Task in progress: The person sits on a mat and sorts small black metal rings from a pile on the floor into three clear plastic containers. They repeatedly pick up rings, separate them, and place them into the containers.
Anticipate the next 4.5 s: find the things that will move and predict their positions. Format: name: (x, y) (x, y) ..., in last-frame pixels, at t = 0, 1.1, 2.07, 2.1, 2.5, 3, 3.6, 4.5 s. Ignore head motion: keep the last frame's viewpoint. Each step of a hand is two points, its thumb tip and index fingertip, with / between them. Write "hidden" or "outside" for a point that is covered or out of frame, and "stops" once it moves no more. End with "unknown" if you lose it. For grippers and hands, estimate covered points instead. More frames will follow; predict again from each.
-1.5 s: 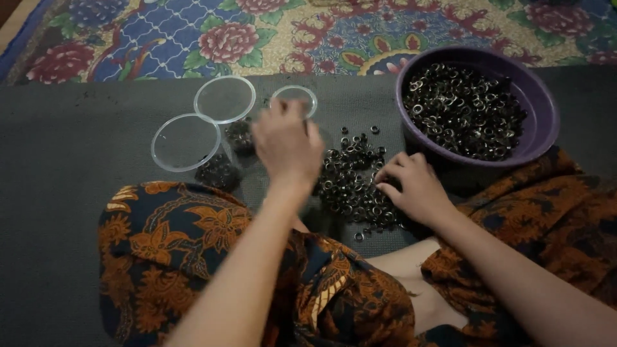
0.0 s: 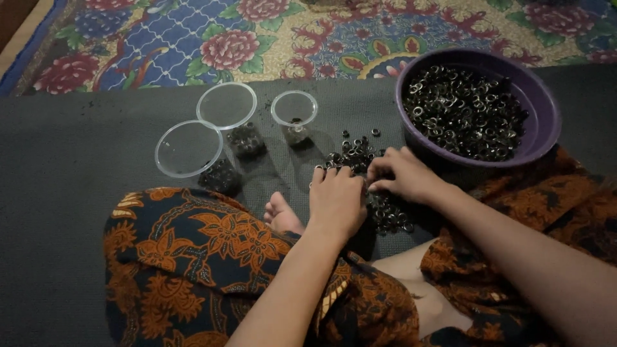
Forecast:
small black metal ring: (367, 185) (375, 172) (355, 170) (355, 170) (353, 173) hidden hidden hidden
left hand: (358, 193)/(356, 191) (376, 176)/(378, 179) (352, 171)/(355, 175) (352, 172)/(355, 175) (348, 172)/(353, 177) (369, 177)/(375, 179) (379, 179)/(377, 177) (338, 163)/(347, 153)
right hand: (373, 190)/(374, 181) (382, 170)/(380, 169) (378, 195)/(381, 190) (377, 196)/(381, 190) (378, 188)/(381, 188) (382, 173)/(380, 173) (383, 176)/(381, 177) (386, 183)/(383, 176)

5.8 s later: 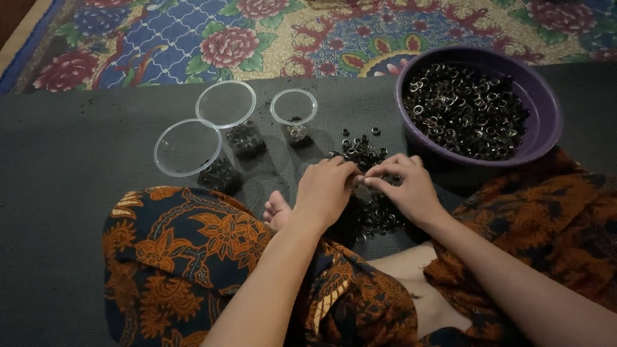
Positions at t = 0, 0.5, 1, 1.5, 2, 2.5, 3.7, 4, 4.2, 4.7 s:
small black metal ring: (362, 177) (367, 165) (297, 109) hidden hidden hidden hidden hidden hidden hidden
small black metal ring: hidden hidden hidden hidden hidden (364, 171) (301, 97) hidden hidden hidden
left hand: (355, 179)/(355, 177) (361, 165)/(362, 171) (297, 114)/(292, 90) (351, 176)/(361, 163) (351, 178)/(362, 169) (354, 182)/(362, 174) (301, 103)/(301, 101) (330, 153)/(333, 142) (352, 171)/(358, 163) (362, 162)/(362, 157)
right hand: (367, 183)/(368, 178) (384, 170)/(383, 164) (385, 185)/(383, 177) (385, 179)/(385, 168) (388, 177)/(387, 161) (384, 178)/(384, 165) (381, 177)/(375, 166) (380, 183)/(370, 171) (379, 183)/(371, 165) (388, 168)/(373, 158)

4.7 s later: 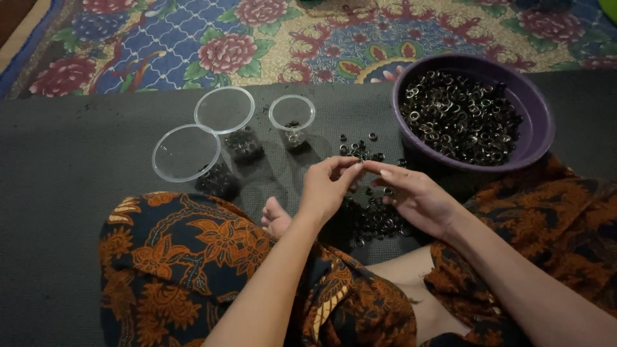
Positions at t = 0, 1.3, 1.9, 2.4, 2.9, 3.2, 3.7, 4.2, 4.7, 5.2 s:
left hand: (358, 167)/(357, 163) (321, 134)/(329, 128) (337, 184)/(328, 185) (338, 189)/(328, 186) (353, 190)/(349, 193) (361, 208)/(359, 189) (349, 176)/(351, 175) (328, 187)/(327, 178) (339, 183)/(341, 177) (337, 180)/(334, 178)
right hand: (383, 173)/(369, 163) (372, 191)/(369, 180) (365, 196)/(354, 189) (383, 182)/(377, 172) (373, 191)/(366, 183) (364, 190)/(356, 165) (381, 186)/(378, 187) (369, 179)/(371, 167) (360, 183)/(358, 171) (355, 184)/(351, 176)

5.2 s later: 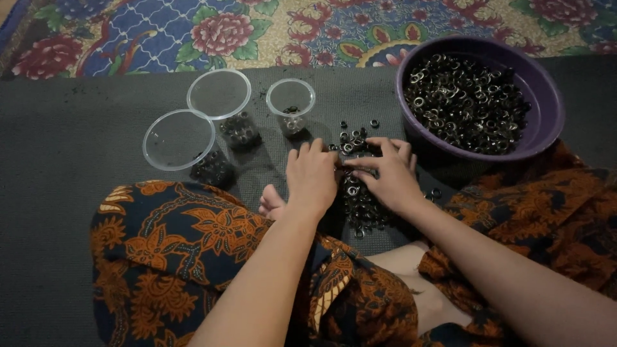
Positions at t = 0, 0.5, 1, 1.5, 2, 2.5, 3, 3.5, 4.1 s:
small black metal ring: hidden hidden hidden (362, 155) (360, 159) (364, 157) (332, 153) hidden hidden
left hand: (335, 169)/(332, 167) (329, 162)/(334, 157) (336, 173)/(340, 176) (358, 164)/(358, 154) (352, 170)/(358, 156) (358, 167)/(362, 152) (328, 163)/(330, 156) (323, 171)/(325, 166) (329, 164)/(327, 163)
right hand: (354, 174)/(349, 166) (363, 170)/(361, 162) (362, 169)/(361, 158) (366, 154)/(362, 157) (362, 159)/(360, 161) (368, 158)/(362, 161) (369, 174)/(367, 164) (368, 173)/(369, 171) (365, 175)/(364, 171)

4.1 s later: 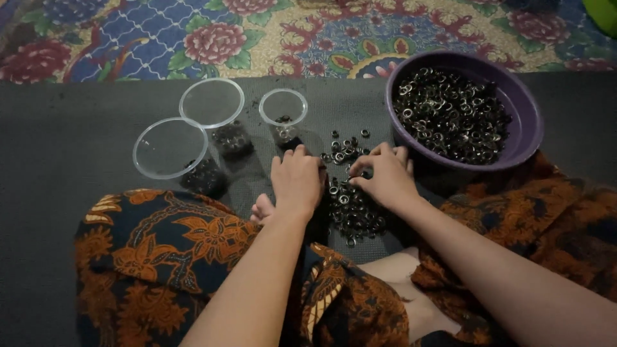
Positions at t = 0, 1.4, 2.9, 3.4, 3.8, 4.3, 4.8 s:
small black metal ring: hidden hidden hidden (357, 173) (348, 161) (330, 135) hidden
left hand: (319, 171)/(317, 171) (316, 146)/(316, 131) (330, 198)/(324, 163) (335, 183)/(335, 167) (348, 167)/(346, 161) (330, 136)/(326, 135) (293, 130)/(296, 116)
right hand: (355, 183)/(354, 179) (352, 177)/(352, 171) (361, 179)/(359, 169) (362, 178)/(364, 174) (350, 168)/(351, 161) (354, 147)/(350, 135) (355, 180)/(355, 171)

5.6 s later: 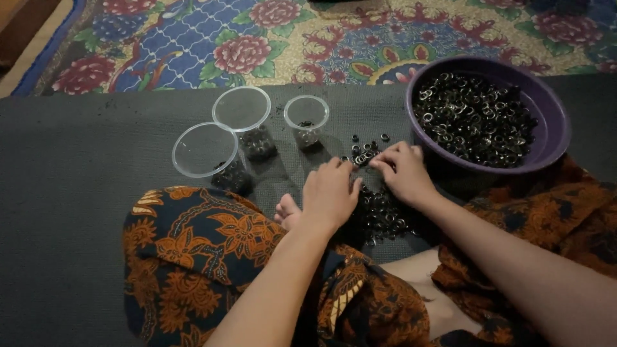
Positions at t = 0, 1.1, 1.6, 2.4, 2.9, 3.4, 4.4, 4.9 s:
left hand: (358, 181)/(353, 172) (347, 203)/(347, 193) (320, 193)/(326, 190) (347, 196)/(355, 182) (349, 191)/(353, 189) (355, 197)/(354, 199) (349, 196)/(352, 194) (359, 190)/(357, 186)
right hand: (373, 165)/(375, 166) (392, 194)/(393, 187) (391, 193)/(391, 187) (400, 182)/(400, 170) (406, 189)/(406, 184) (399, 200)/(398, 193) (378, 204)/(381, 198) (376, 191)/(384, 188)

